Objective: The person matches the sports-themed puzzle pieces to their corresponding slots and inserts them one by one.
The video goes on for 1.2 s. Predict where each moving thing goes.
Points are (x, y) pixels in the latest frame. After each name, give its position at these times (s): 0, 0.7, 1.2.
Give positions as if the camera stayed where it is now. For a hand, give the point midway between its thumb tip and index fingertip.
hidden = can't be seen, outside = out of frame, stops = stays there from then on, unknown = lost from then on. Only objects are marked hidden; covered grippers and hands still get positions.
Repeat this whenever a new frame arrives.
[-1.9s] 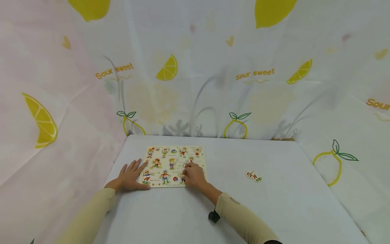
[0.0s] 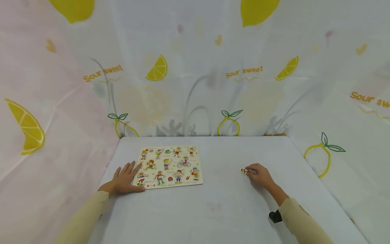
puzzle piece of red and green athlete: (247, 172) (219, 160) hidden
right hand: (244, 172) (215, 161) unknown

